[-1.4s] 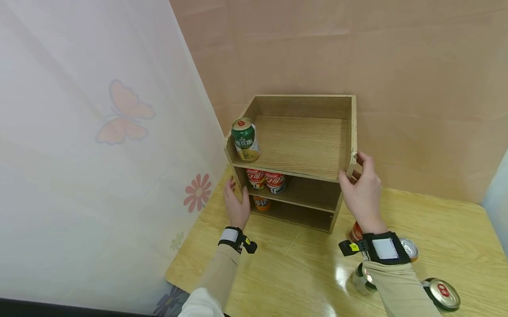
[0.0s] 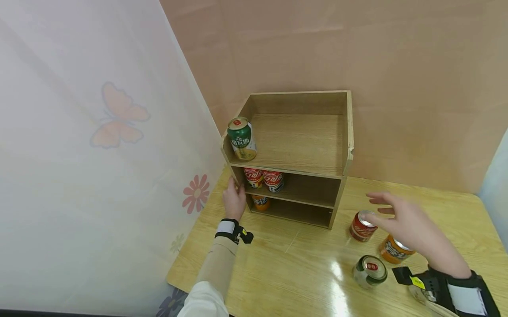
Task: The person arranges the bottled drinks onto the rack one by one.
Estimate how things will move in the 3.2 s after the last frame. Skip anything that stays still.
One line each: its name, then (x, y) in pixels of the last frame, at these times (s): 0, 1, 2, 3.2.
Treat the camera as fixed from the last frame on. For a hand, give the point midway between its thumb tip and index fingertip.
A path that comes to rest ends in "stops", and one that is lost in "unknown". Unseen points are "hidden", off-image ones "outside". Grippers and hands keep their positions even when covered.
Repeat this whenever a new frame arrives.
green and white drink can: (369, 271) (366, 271) (353, 249) (310, 183)
right hand: (370, 207) (374, 277) (359, 250) (317, 184)

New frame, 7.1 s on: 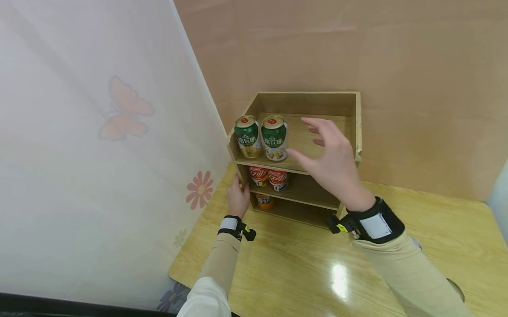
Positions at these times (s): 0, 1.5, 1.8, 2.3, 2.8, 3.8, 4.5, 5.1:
right hand: (300, 134) (381, 205) (378, 217) (377, 222) (375, 225) (373, 228) (372, 231) (377, 234)

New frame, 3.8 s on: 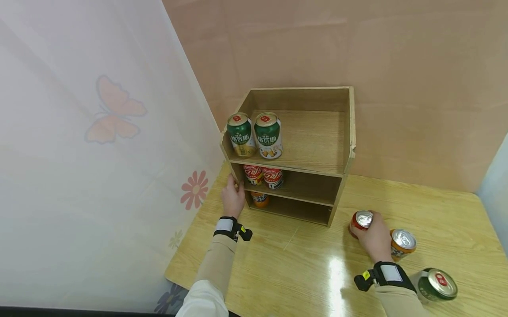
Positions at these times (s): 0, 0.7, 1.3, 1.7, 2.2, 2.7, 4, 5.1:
red cola can: (361, 224) (361, 225) (365, 228) (365, 225) (365, 225) (358, 223) (325, 210) (307, 196)
right hand: (368, 223) (367, 226) (372, 230) (373, 227) (373, 228) (364, 226) (329, 210) (310, 198)

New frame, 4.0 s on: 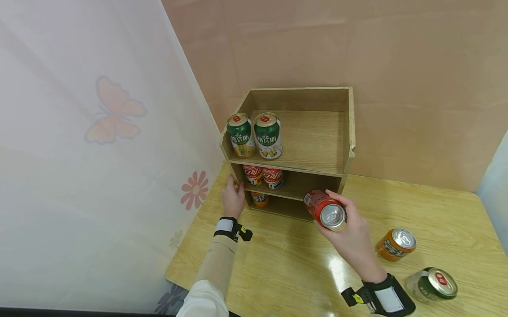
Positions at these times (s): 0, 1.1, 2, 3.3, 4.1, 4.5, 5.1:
red cola can: (325, 210) (307, 196) (303, 187) (295, 179) stops
right hand: (329, 210) (310, 197) (306, 187) (299, 171) (299, 172) (299, 177) (316, 201)

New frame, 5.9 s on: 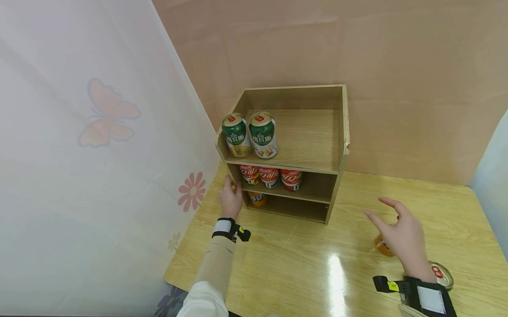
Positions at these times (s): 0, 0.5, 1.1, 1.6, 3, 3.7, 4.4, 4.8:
orange Fanta can: (387, 244) (387, 244) (389, 238) (391, 237) (381, 233) (381, 234) (372, 224) (347, 226)
right hand: (381, 205) (397, 214) (400, 233) (400, 237) (389, 237) (390, 240) (382, 226) (355, 229)

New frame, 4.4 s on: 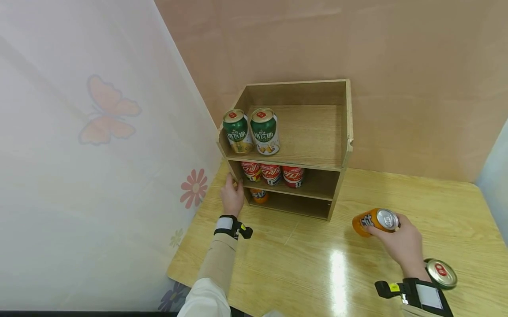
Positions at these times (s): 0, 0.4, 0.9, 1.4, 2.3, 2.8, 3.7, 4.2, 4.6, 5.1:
orange Fanta can: (375, 223) (351, 224) (320, 229) (313, 220) (292, 206) (289, 205) (285, 199) (280, 200) (275, 200) (275, 200)
right hand: (385, 224) (358, 226) (326, 230) (318, 222) (296, 209) (294, 207) (292, 200) (287, 199) (284, 206) (288, 201)

